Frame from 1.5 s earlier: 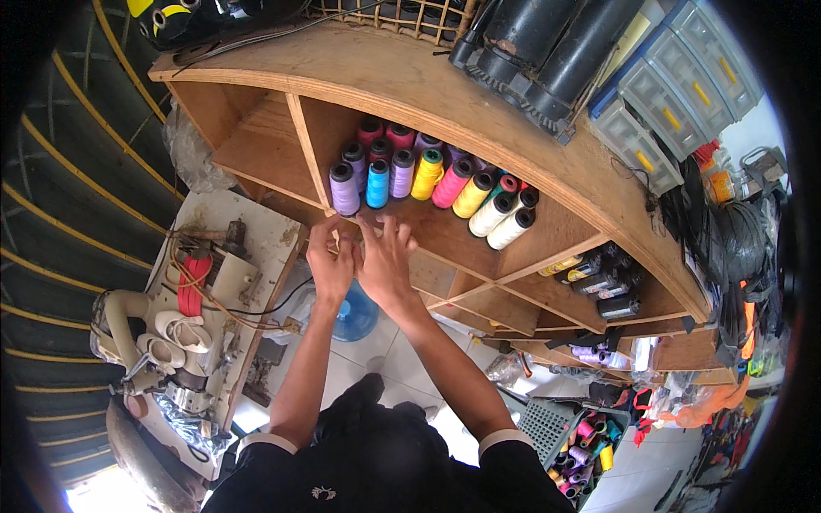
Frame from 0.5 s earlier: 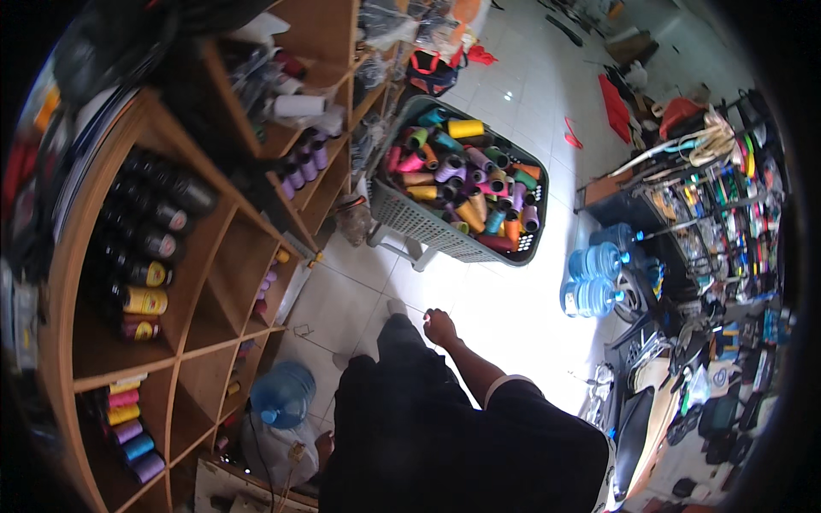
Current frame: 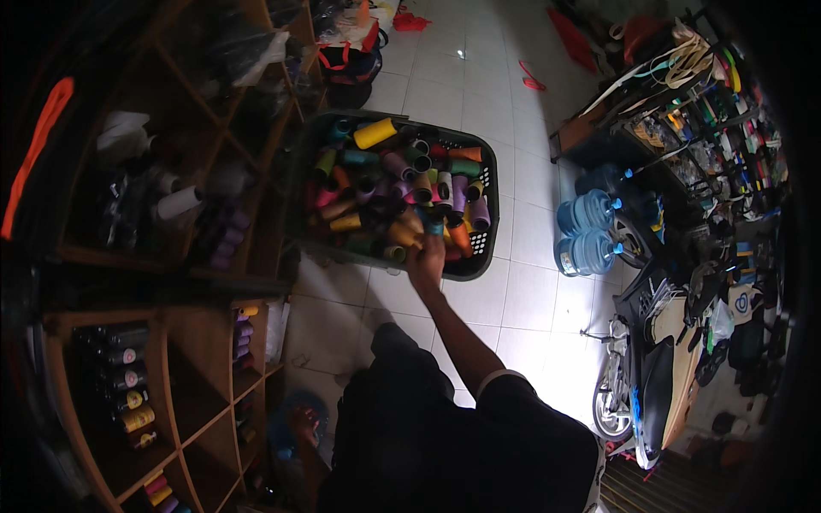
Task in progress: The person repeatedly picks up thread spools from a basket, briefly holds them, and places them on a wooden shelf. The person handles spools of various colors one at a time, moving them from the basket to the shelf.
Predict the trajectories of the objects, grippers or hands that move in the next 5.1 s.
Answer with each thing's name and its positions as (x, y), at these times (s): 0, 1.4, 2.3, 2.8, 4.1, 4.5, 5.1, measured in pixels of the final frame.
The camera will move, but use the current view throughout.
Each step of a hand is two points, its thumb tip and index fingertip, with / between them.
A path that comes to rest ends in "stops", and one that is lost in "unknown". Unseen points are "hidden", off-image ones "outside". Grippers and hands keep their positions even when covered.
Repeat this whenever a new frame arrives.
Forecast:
black thread spool: hidden (375, 184) (274, 348) (263, 361) (240, 371) (236, 364) (219, 359)
left hand: (300, 404)/(303, 404) (316, 303)/(316, 292) (266, 372)/(263, 317) (255, 376)/(248, 335) (214, 390)/(229, 341) (212, 383)/(212, 357) (213, 378)/(209, 348)
right hand: (417, 246)/(419, 240) (406, 210)/(411, 186) (282, 341)/(265, 315) (279, 339)/(284, 336) (262, 361)/(243, 327) (266, 367)/(263, 353) (273, 347)/(284, 356)

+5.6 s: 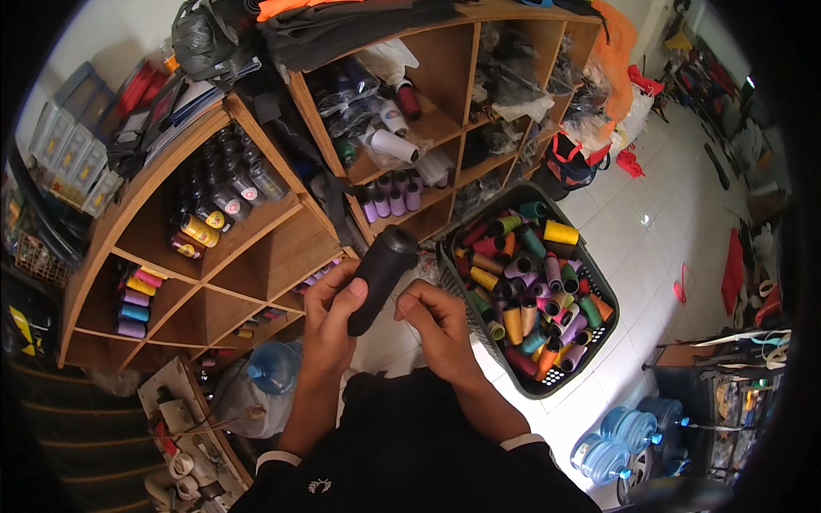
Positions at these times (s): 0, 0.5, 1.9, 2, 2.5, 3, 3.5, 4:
black thread spool: (378, 280) (388, 284) (362, 290) (349, 292) (268, 315) (209, 313) (185, 303) (190, 304)
left hand: (362, 285)/(373, 266) (371, 285)/(388, 271) (311, 307)/(316, 283) (300, 322)/(295, 290) (220, 348)/(201, 334) (172, 349)/(155, 337) (161, 341)/(142, 327) (167, 343)/(147, 331)
right hand: (403, 300)/(398, 317) (400, 305)/(402, 320) (320, 304)/(330, 271) (302, 308)/(307, 278) (220, 357)/(208, 329) (173, 347)/(166, 323) (159, 334)/(146, 314) (163, 337)/(153, 310)

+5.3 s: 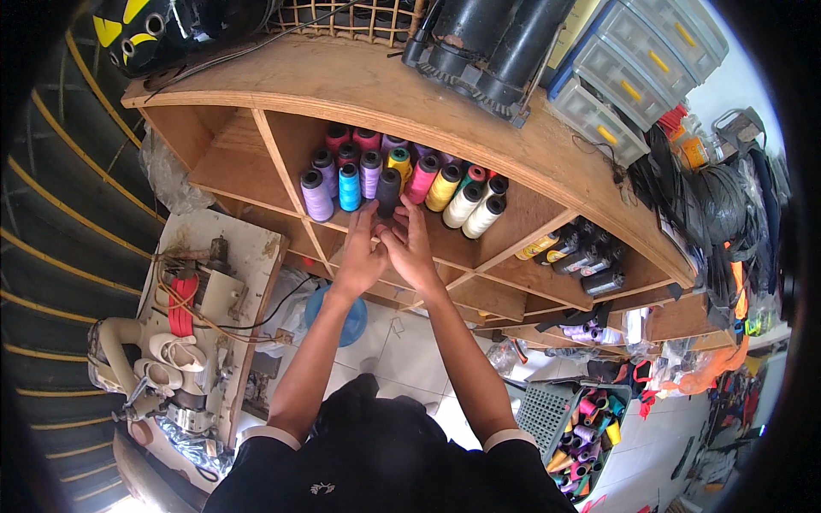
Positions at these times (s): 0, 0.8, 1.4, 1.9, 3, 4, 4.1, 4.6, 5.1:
orange thread spool: hidden hidden (592, 412) (592, 412) (613, 455) (635, 448) (631, 455) (641, 444) (637, 450)
left hand: (383, 241)/(376, 202) (342, 369)/(341, 372) (422, 363)/(416, 360) (367, 400)/(362, 404) (599, 441)/(604, 428) (620, 449)/(625, 431) (622, 447)/(624, 433) (625, 442)/(623, 434) (629, 436)/(626, 436)
right hand: (381, 227)/(404, 196) (420, 428)/(418, 431) (473, 452)/(473, 451) (563, 409)/(571, 411) (614, 463)/(613, 461) (614, 466)/(613, 465) (616, 468)/(614, 468) (616, 472)/(613, 472) (614, 464)/(614, 463)

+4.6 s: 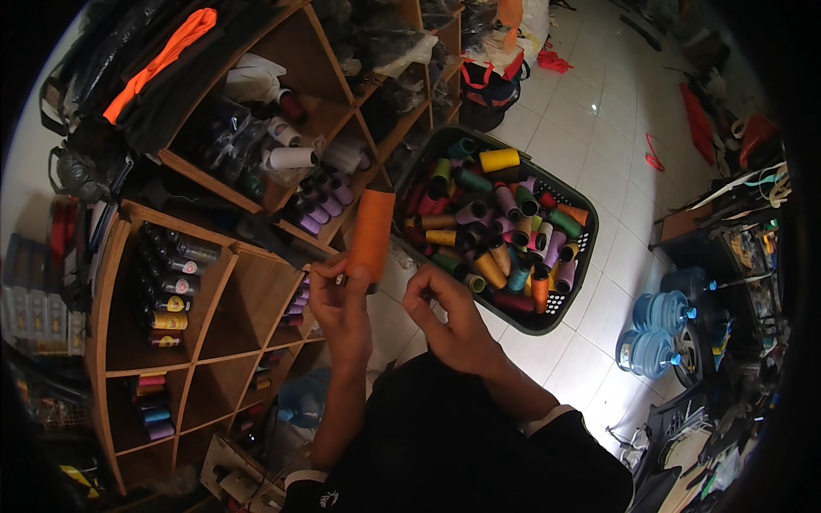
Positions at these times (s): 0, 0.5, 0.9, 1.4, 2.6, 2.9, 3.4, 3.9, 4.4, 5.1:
orange thread spool: (371, 237) (380, 248) (380, 251) (357, 245) (360, 249) (352, 251) (322, 256) (251, 309) (204, 386) (164, 413)
left hand: (356, 270)/(344, 268) (338, 268)/(362, 254) (341, 270)/(361, 253) (346, 279)/(343, 259) (325, 278)/(340, 267) (318, 274)/(346, 258) (299, 286)/(331, 268) (262, 333)/(277, 306) (237, 387)/(219, 375) (183, 409)/(172, 410)
right hand: (407, 301)/(412, 302) (403, 289)/(406, 286) (395, 291)/(405, 270) (377, 326)/(374, 275) (379, 341)/(359, 285) (380, 340)/(364, 285) (371, 340)/(367, 279) (321, 358)/(306, 308) (255, 399)/(229, 368) (188, 418)/(177, 395)

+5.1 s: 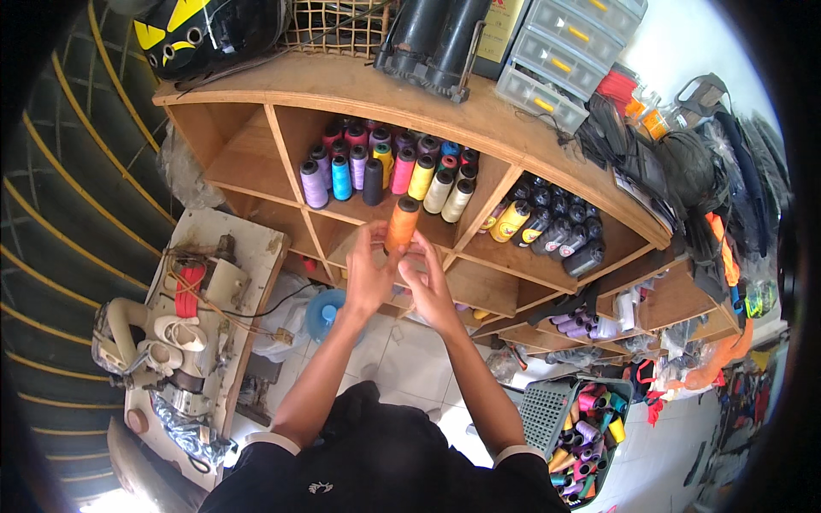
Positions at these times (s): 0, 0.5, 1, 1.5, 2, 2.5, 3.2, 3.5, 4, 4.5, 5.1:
orange thread spool: (402, 226) (400, 190) (393, 184) stops
light purple thread spool: (590, 431) (590, 431) (590, 431) (590, 431) (590, 431) (590, 431) (590, 431) (591, 430) (572, 422) (592, 425) (598, 437)
left hand: (400, 249)/(388, 226) (394, 228)/(388, 195) (394, 224)/(386, 192) (389, 226)/(385, 207) (424, 335)/(442, 352) (384, 340)/(380, 343) (440, 387)/(433, 385) (359, 390)/(353, 387) (377, 388)/(370, 387) (364, 395)/(364, 390) unknown
right hand: (401, 265)/(414, 234) (398, 213)/(410, 196) (385, 207)/(406, 191) (388, 213)/(405, 201) (406, 361)/(422, 337) (440, 456)/(437, 463) (551, 429)/(555, 428) (580, 430)/(583, 435) (553, 429)/(553, 429) (568, 422)/(576, 421) (582, 385)/(584, 386)

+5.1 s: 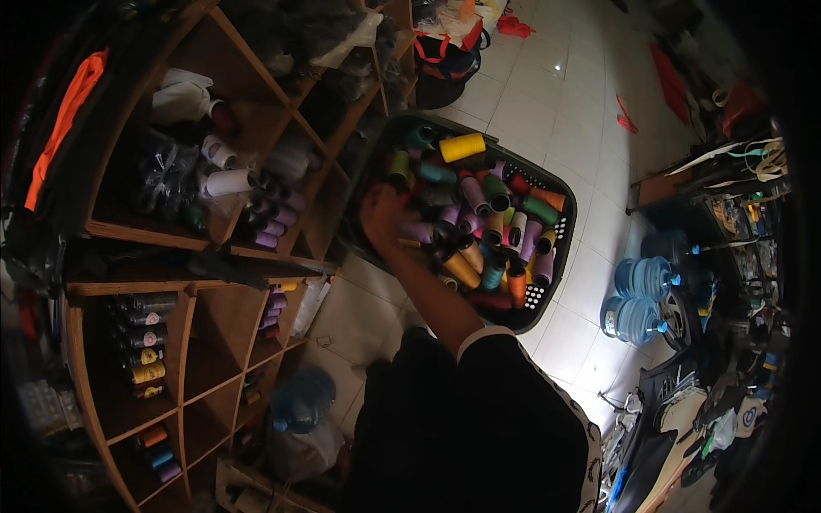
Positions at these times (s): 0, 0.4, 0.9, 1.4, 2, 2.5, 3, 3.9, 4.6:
lime green thread spool: (399, 168) (402, 162) (401, 227) (395, 256) (395, 256) hidden hidden hidden hidden
dark green thread spool: (540, 210) (540, 210) (540, 210) (530, 205) (506, 219) (354, 292) (270, 302) (300, 378) (198, 342)
right hand: (367, 204)/(374, 195) (383, 180)/(396, 164) (403, 254)/(411, 239) (526, 213)/(536, 190) (520, 217)/(529, 188) (381, 327)/(396, 265) (329, 357)/(328, 355) (272, 352)/(265, 337) (263, 374)/(244, 317)

